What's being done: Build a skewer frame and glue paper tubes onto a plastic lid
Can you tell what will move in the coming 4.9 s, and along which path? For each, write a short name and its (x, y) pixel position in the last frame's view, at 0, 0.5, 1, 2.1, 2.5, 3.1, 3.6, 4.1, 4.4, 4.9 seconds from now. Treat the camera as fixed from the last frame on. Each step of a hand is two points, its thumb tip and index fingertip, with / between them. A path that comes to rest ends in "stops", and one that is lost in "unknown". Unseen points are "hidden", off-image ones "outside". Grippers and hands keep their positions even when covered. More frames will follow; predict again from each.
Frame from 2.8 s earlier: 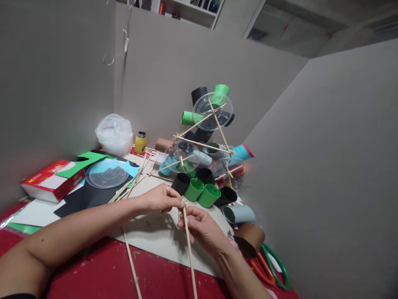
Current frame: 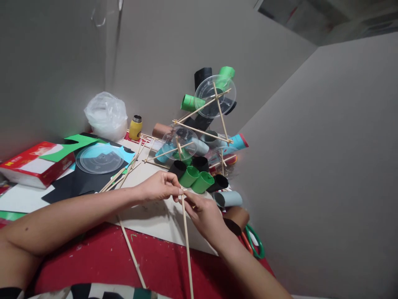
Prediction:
three-skewer frame: (185, 218) (185, 210) (186, 215) (187, 216) (187, 215) (189, 213) stops
yellow rubber band: (182, 193) (187, 190) (186, 194) (184, 192) (188, 191) (190, 192) (186, 191) stops
left hand: (187, 193)/(180, 193) (189, 192)/(181, 192) (189, 197)/(182, 196) (189, 199)/(183, 198) (192, 196)/(184, 196) (193, 197)/(185, 198) (188, 199)/(186, 201) (191, 196)/(183, 194) (191, 193)/(178, 185) (190, 194)/(177, 184)
right hand: (181, 201)/(174, 193) (193, 200)/(191, 187) (188, 199)/(187, 190) (199, 194)/(183, 190) (200, 192)/(188, 184) (200, 197)/(192, 189) (185, 187)/(176, 191) (189, 184)/(181, 187) (191, 183)/(182, 184) (190, 187)/(179, 186)

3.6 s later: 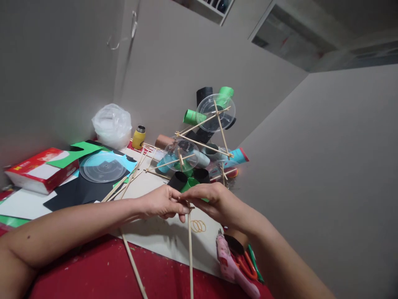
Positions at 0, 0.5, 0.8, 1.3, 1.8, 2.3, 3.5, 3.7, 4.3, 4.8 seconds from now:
left hand: (191, 213)/(188, 214) (194, 209)/(185, 207) (194, 207)/(181, 197) (193, 207)/(180, 196) (194, 207)/(185, 197) (197, 210)/(186, 207) (199, 209)/(188, 206) (198, 208)/(188, 206) (199, 213)/(191, 211) (192, 210)/(187, 210)
right hand: (188, 200)/(179, 203) (192, 197)/(184, 200) (194, 196)/(185, 197) (193, 200)/(182, 198) (193, 196)/(186, 195) (195, 211)/(192, 205) (199, 210)/(197, 210) (198, 207)/(196, 207) (196, 208)/(196, 208) (191, 200)/(193, 201)

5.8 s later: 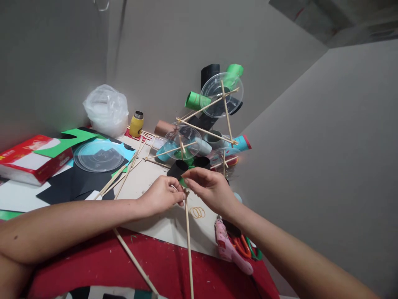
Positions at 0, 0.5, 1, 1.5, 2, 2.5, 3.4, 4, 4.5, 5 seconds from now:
three-skewer frame: (187, 214) (188, 214) (190, 214) (192, 217) (195, 216) (196, 218) (196, 220) (192, 213) (188, 190) (185, 192)
yellow rubber band: (186, 189) (189, 191) (190, 191) (192, 193) (195, 192) (195, 193) (195, 194) (190, 184) (186, 176) (180, 182)
left hand: (185, 197)/(185, 197) (192, 196)/(183, 193) (195, 195)/(185, 193) (197, 196)/(187, 195) (201, 198)/(191, 198) (200, 199)/(193, 199) (199, 201)/(193, 201) (195, 188)/(188, 187) (189, 172)/(183, 183) (184, 179)/(178, 184)
right hand: (186, 182)/(181, 181) (196, 188)/(194, 190) (191, 191)/(190, 197) (192, 194)/(193, 200) (198, 186)/(200, 189) (197, 185)/(197, 188) (199, 196)/(195, 195) (194, 204)/(189, 201) (190, 204)/(179, 208) (195, 207)/(185, 213)

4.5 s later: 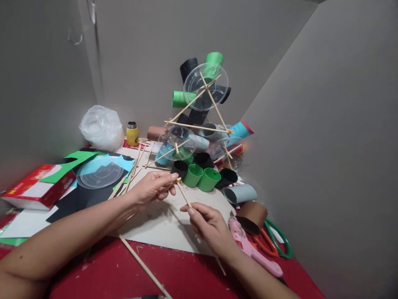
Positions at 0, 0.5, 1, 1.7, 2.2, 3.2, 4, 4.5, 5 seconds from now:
three-skewer frame: (183, 194) (181, 197) (178, 198) (161, 195) (121, 206) (111, 227) (121, 235) stops
yellow rubber band: (177, 180) (175, 186) (173, 188) (169, 188) (144, 172) hidden (128, 191) stops
left hand: (179, 175)/(176, 188) (178, 183)/(174, 189) (177, 184)/(177, 190) (175, 181)/(177, 192) (147, 169)/(149, 173) (130, 181)/(133, 183) (136, 185)/(128, 194) (124, 189)/(121, 192) (118, 184)/(117, 187)
right hand: (187, 208)/(180, 214) (193, 210)/(185, 218) (191, 209)/(183, 216) (186, 210)/(176, 215) (207, 201)/(188, 198) (177, 278)/(176, 268) (181, 257)/(187, 271) (181, 263)/(184, 270) (181, 255)/(184, 264)

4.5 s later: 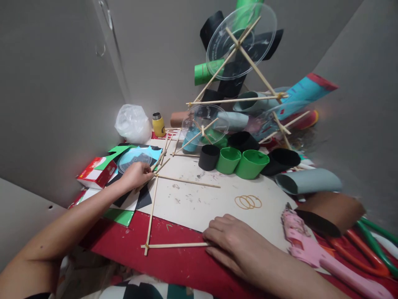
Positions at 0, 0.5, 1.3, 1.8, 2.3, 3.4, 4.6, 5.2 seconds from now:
single wooden skewer: (155, 166) (155, 161) (154, 169) (154, 169) (143, 174) (149, 177) (229, 238) (238, 245)
yellow rubber band: (243, 202) (243, 202) (243, 202) (245, 194) (245, 188) (254, 183) (253, 197) (262, 207)
left hand: (152, 175)/(151, 177) (148, 171)/(147, 173) (188, 178)/(186, 180) (185, 177)/(184, 179) (153, 163)/(149, 167) (149, 182)/(153, 174) (250, 196)/(242, 203) (258, 199)/(247, 202)
right hand: (209, 244)/(213, 251) (209, 237)/(213, 246) (256, 200)/(257, 208) (252, 196)/(254, 204) (253, 191)/(255, 196) (252, 183)/(256, 188) (253, 191)/(251, 198) (255, 209)/(248, 218)

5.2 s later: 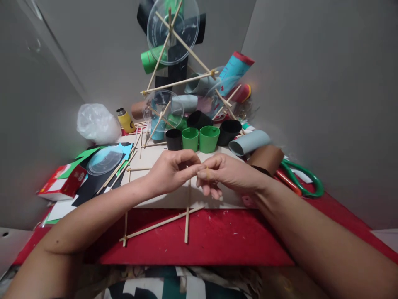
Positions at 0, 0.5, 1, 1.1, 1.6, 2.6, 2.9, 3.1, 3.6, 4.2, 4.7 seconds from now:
single wooden skewer: (188, 208) (183, 203) (173, 195) (176, 194) (169, 202) (167, 204) (172, 205) (173, 204) (177, 191) (193, 192) (180, 159)
yellow rubber band: (200, 169) (207, 143) (202, 148) (201, 149) (194, 160) (195, 159) (195, 160) (195, 160) (187, 149) (179, 147) (168, 144)
left hand: (201, 165)/(196, 171) (186, 169)/(184, 173) (186, 167)/(185, 170) (188, 163)/(187, 166) (194, 167)/(191, 171) (190, 168)/(190, 172) (193, 169)/(192, 175) (197, 166)/(192, 173) (191, 150)/(189, 155) (183, 142)/(184, 151) (172, 137)/(168, 151)
right hand: (195, 172)/(198, 184) (207, 136)/(197, 153) (199, 143)/(201, 163) (197, 145)/(200, 163) (190, 155)/(195, 168) (195, 162)/(197, 171) (196, 163)/(200, 175) (197, 162)/(201, 175) (198, 143)/(190, 157) (181, 175)/(188, 185) (186, 167)/(189, 179)

